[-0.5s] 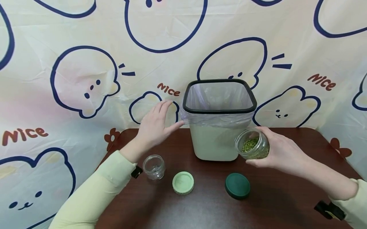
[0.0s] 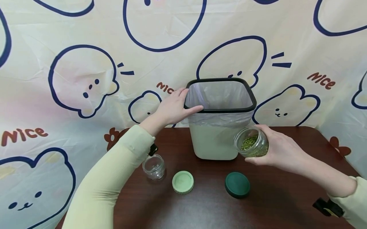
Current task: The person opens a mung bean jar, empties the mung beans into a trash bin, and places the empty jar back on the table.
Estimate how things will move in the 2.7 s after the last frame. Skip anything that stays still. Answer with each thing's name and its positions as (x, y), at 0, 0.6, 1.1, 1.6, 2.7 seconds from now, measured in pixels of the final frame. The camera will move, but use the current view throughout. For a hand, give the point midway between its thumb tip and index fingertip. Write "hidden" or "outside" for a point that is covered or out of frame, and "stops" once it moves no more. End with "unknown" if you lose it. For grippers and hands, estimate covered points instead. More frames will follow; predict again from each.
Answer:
clear jar of mung beans: (252, 142) (257, 136) (269, 106) (262, 84) (255, 70)
right hand: (246, 143) (250, 137) (262, 107) (255, 88) (250, 70)

